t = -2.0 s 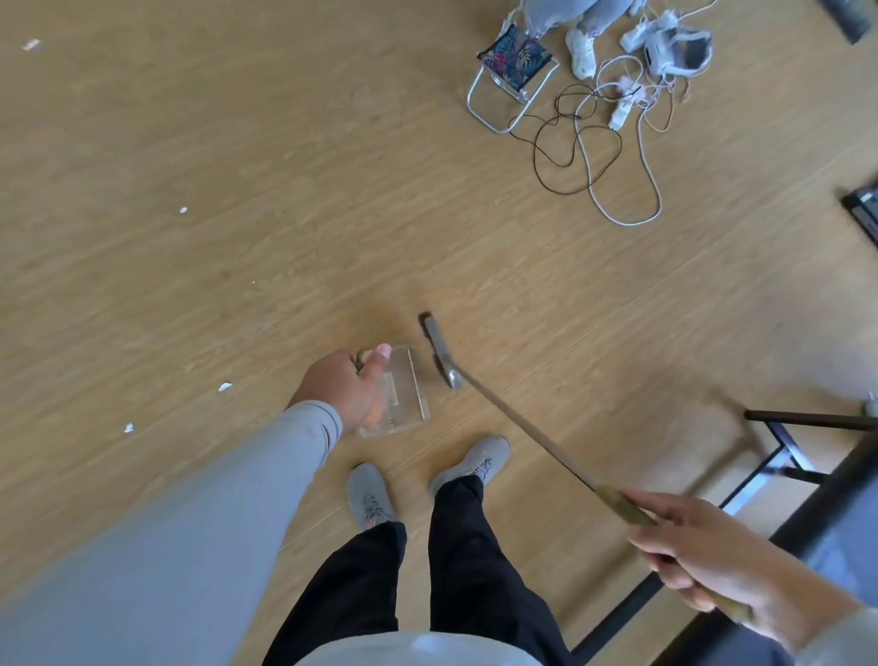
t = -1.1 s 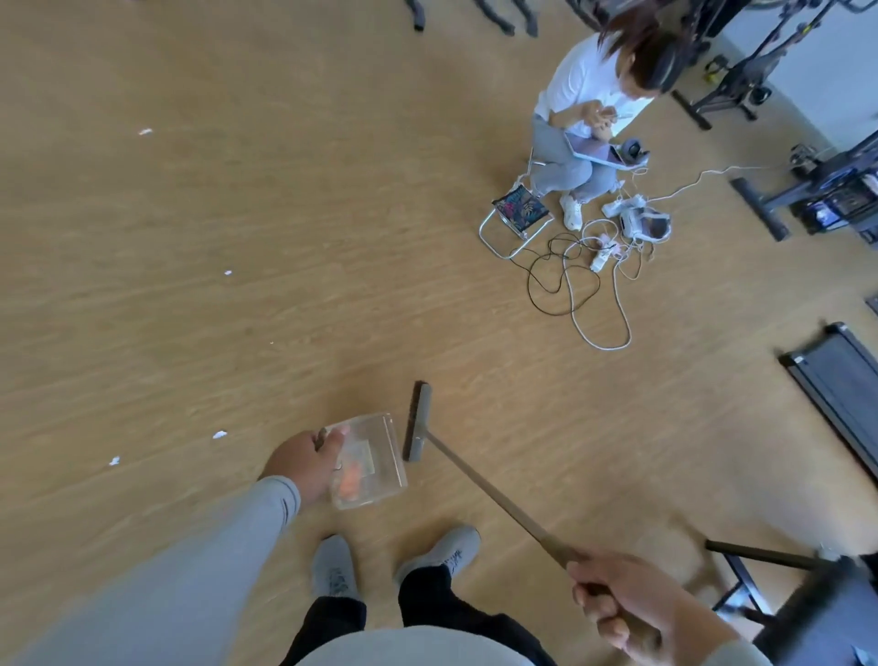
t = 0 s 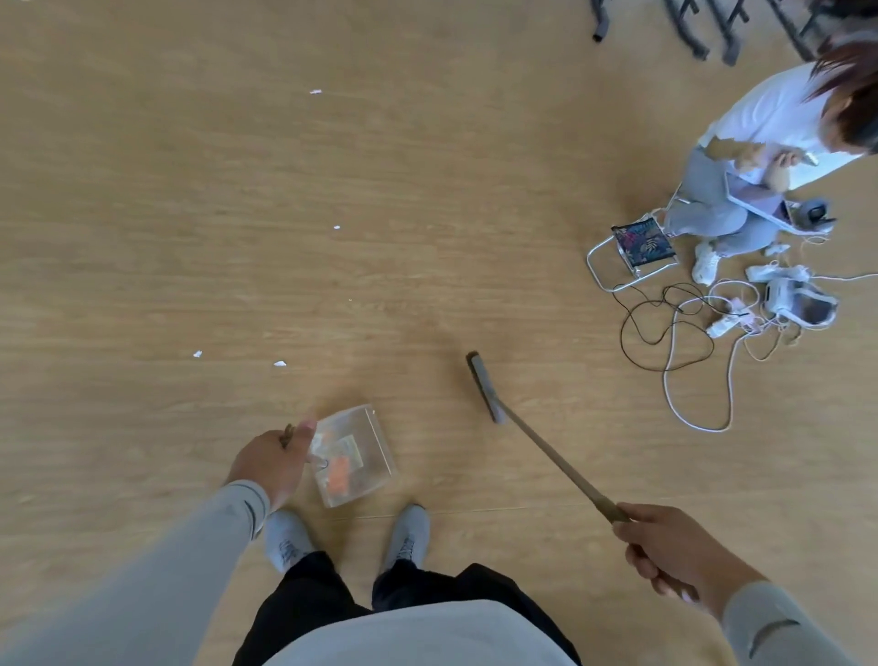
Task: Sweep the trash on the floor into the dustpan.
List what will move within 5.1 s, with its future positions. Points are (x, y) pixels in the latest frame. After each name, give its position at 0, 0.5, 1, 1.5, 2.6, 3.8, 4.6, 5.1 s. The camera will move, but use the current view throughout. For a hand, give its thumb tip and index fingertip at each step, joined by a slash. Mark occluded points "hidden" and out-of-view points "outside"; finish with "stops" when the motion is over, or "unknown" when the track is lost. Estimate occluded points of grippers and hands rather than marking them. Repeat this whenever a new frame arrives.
long-handled broom: (560, 463) (485, 480) (497, 450) (412, 418) (324, 246) (161, 332) (144, 345) (79, 294)
clear long-handled dustpan: (348, 455) (345, 451) (320, 465) (154, 469) (111, 331) (40, 342) (24, 344) outside
white paper scrap: (280, 364) (280, 364) (280, 364) (280, 364) (280, 364) (280, 364) (280, 364) (0, 354)
white paper scrap: (198, 354) (198, 354) (198, 354) (198, 354) (198, 354) (198, 354) (198, 354) (128, 345)
left hand: (305, 417)/(292, 462) (293, 427)/(284, 465) (222, 439)/(224, 483) outside outside/(12, 351) (7, 320)/(21, 357) outside/(2, 365) outside
right hand: (621, 535)/(612, 514) (522, 546)/(513, 530) (549, 508)/(542, 490) (462, 458)/(462, 457) (355, 268)/(356, 276) (181, 370)/(199, 368) (170, 374)/(192, 374) (114, 320)/(131, 323)

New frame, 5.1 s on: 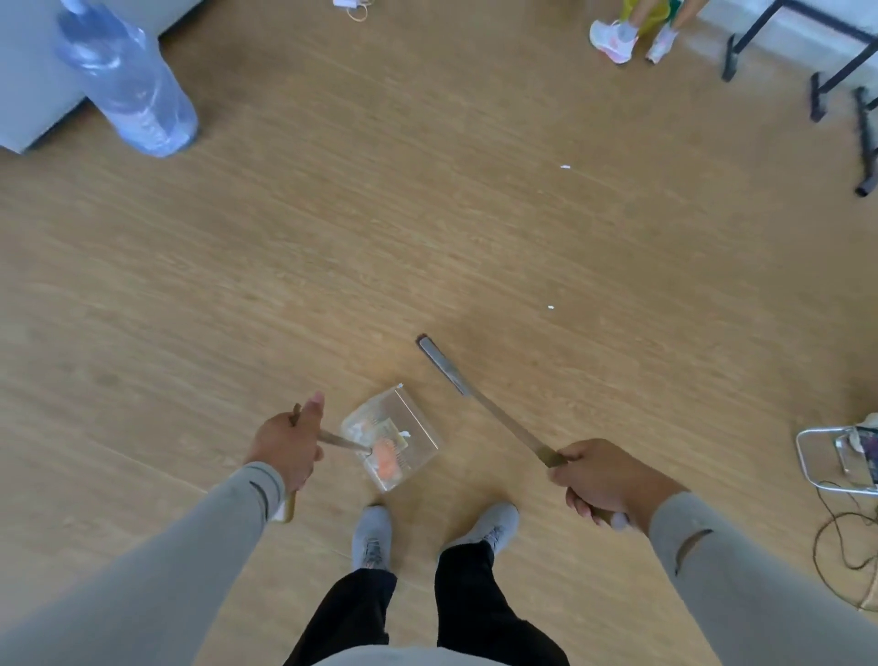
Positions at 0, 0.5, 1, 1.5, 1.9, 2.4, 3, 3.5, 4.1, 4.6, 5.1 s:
long-handled broom: (510, 423) (441, 449) (451, 430) (517, 464) (675, 436) (759, 433) (738, 322) (734, 287) (685, 270) (711, 257) (661, 243)
clear long-handled dustpan: (387, 438) (345, 429) (344, 430) (358, 431) (451, 379) (618, 317) (603, 228) (589, 198) stops
white paper scrap: (405, 435) (352, 424) (352, 424) hidden hidden hidden hidden hidden hidden hidden hidden
tiny white paper scrap: (551, 308) (551, 308) (551, 308) (551, 308) (551, 308) (551, 308) (551, 308) (551, 308) (551, 308) (551, 308) (614, 188)
left hand: (315, 392)/(318, 435) (312, 380)/(311, 427) (308, 379)/(306, 426) (306, 387)/(305, 438) (393, 307)/(381, 366) (505, 250)/(499, 294) (556, 167)/(544, 201) (562, 151)/(546, 176) (577, 157)/(554, 185) stops
right hand: (558, 479)/(556, 478) (486, 514)/(477, 483) (495, 496)/(485, 473) (568, 526)/(560, 526) (699, 522)/(686, 519) (779, 510)/(764, 515) (760, 364)/(748, 376) (756, 311)/(746, 321) (696, 290)/(682, 297) (726, 286)/(717, 292) (695, 275)/(676, 272)

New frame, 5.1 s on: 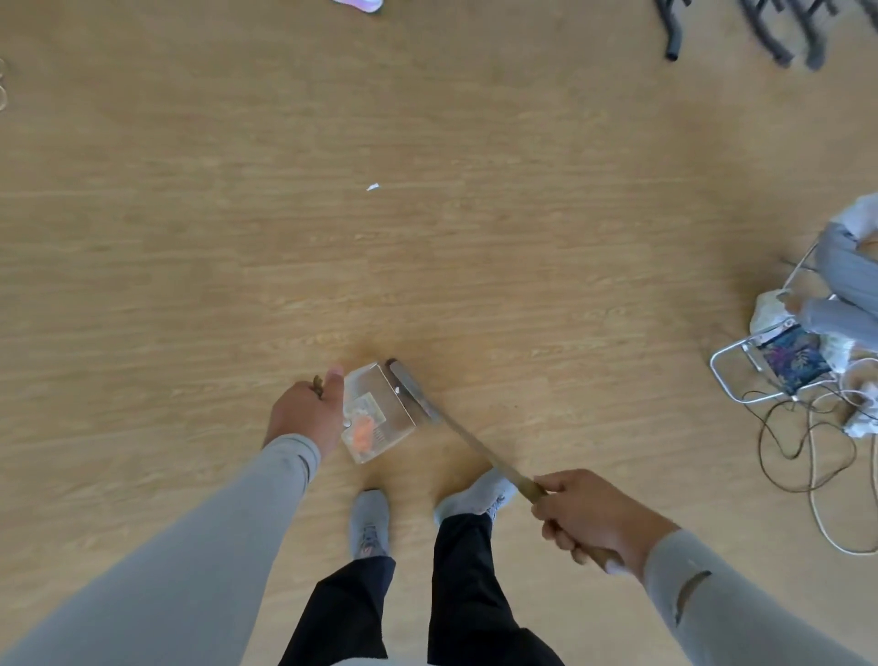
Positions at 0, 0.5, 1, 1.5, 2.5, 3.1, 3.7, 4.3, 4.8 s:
long-handled broom: (491, 456) (489, 432) (504, 421) (484, 440) (557, 350) (583, 249) (492, 142) (461, 68) (424, 36)
clear long-handled dustpan: (372, 413) (375, 413) (375, 412) (381, 414) (397, 338) (395, 240) (310, 130) (312, 64) (296, 54)
left hand: (330, 366)/(322, 416) (329, 372)/(321, 421) (329, 371)/(321, 422) (326, 376)/(316, 425) (253, 283)/(265, 350) (240, 173)/(277, 258) (193, 73)/(224, 146) (226, 9)/(240, 81) (203, 7)/(219, 54)
right hand: (549, 518)/(526, 505) (524, 496)/(518, 498) (559, 481)/(533, 463) (544, 497)/(520, 491) (597, 398)/(588, 413) (619, 289)/(614, 302) (523, 166)/(523, 185) (486, 89)/(485, 104) (449, 48)/(446, 66)

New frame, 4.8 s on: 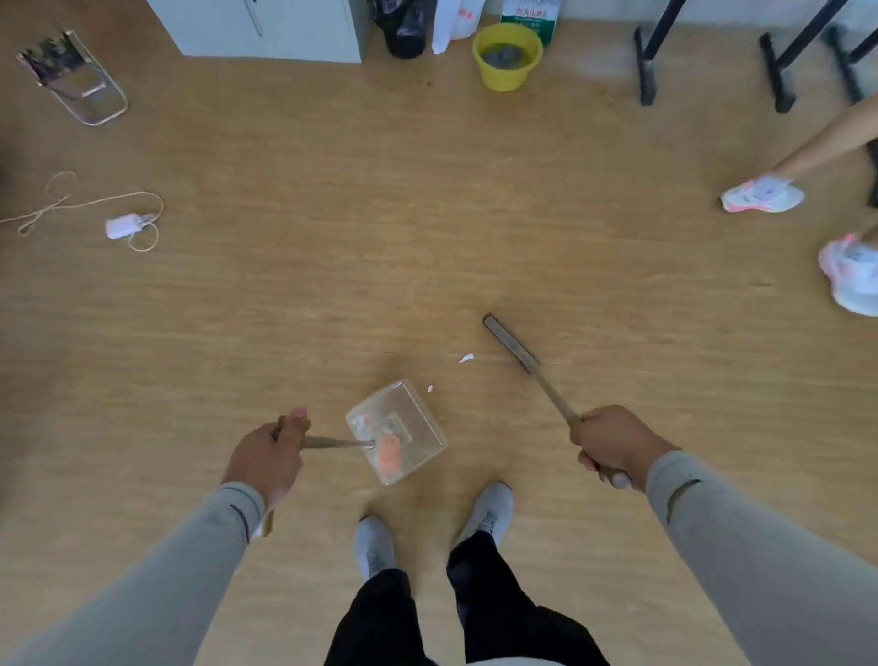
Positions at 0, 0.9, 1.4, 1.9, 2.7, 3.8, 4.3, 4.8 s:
long-handled broom: (557, 400) (450, 438) (450, 481) (562, 410) (644, 270) (702, 38) outside outside
clear long-handled dustpan: (392, 433) (322, 440) (330, 446) (367, 427) (476, 206) outside outside outside
left hand: (294, 402)/(304, 448) (292, 397)/(293, 435) (292, 407)/(294, 446) (266, 369)/(275, 428) (351, 139)/(378, 195) outside outside outside
right hand: (589, 438)/(581, 451) (489, 495)/(483, 479) (507, 549)/(499, 524) (605, 486)/(594, 483) (659, 316)/(650, 332) (712, 69)/(703, 86) outside outside

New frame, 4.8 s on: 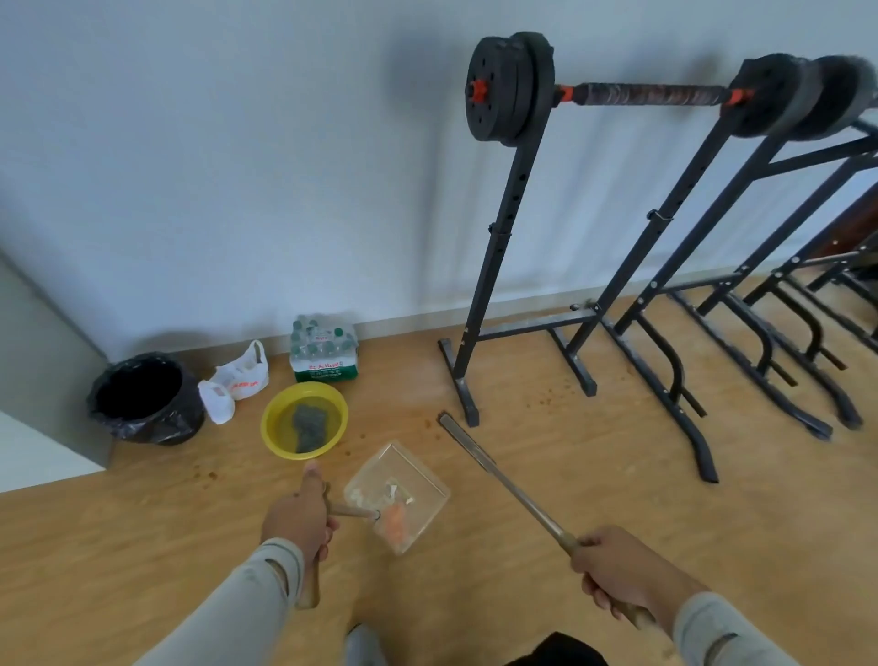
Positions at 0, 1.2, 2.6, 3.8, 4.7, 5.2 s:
long-handled broom: (538, 512) (470, 331) (459, 331) (465, 380) (468, 385) (502, 395)
clear long-handled dustpan: (394, 499) (416, 384) (414, 379) (388, 407) (376, 417) (368, 430)
gray dust clump: hidden hidden (412, 343) (420, 370) hidden hidden
left hand: (305, 463)/(332, 519) (373, 373)/(388, 400) (369, 367)/(383, 395) (336, 401)/(360, 432) (324, 402)/(342, 430) (321, 427)/(341, 456)
right hand: (580, 569)/(578, 575) (492, 343)/(493, 343) (488, 338)/(483, 345) (495, 400)/(494, 402) (510, 395)/(499, 397) (558, 404)/(538, 400)

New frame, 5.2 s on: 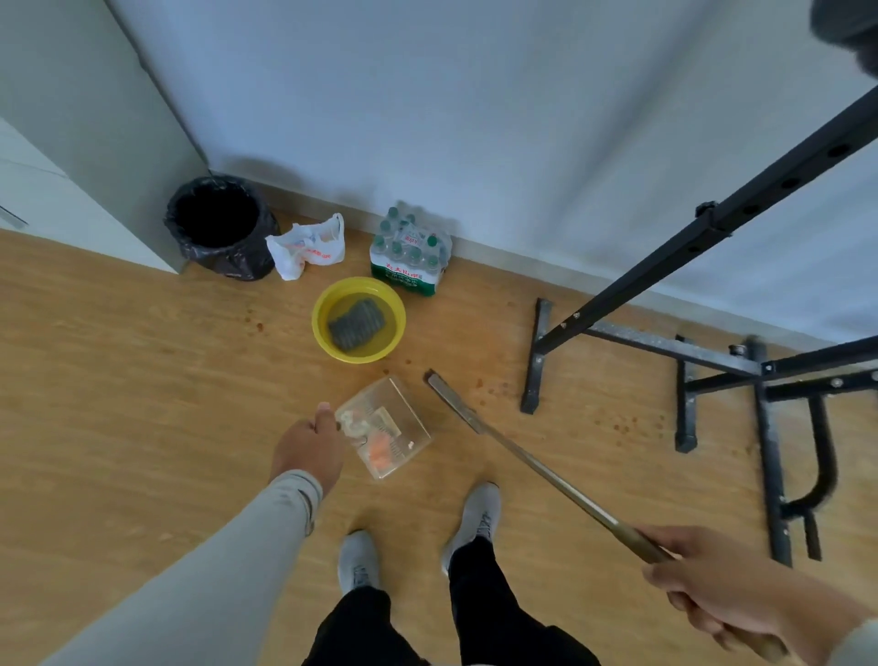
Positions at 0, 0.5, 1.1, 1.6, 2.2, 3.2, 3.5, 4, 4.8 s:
long-handled broom: (573, 494) (665, 598) (791, 598) (858, 659) (876, 514) (852, 470) (804, 438) (869, 474) (870, 517)
clear long-handled dustpan: (380, 427) (377, 491) (529, 574) outside (749, 619) (757, 528) (749, 519) (751, 520) (749, 528)
left hand: (323, 399)/(334, 442) (262, 462)/(271, 517) (399, 580)/(418, 622) outside (678, 658)/outside (712, 520)/(729, 543) (704, 521)/(709, 546) stops
right hand: (653, 579)/(625, 541) outside (863, 664)/(847, 665) outside outside outside (840, 480)/(822, 473) outside outside

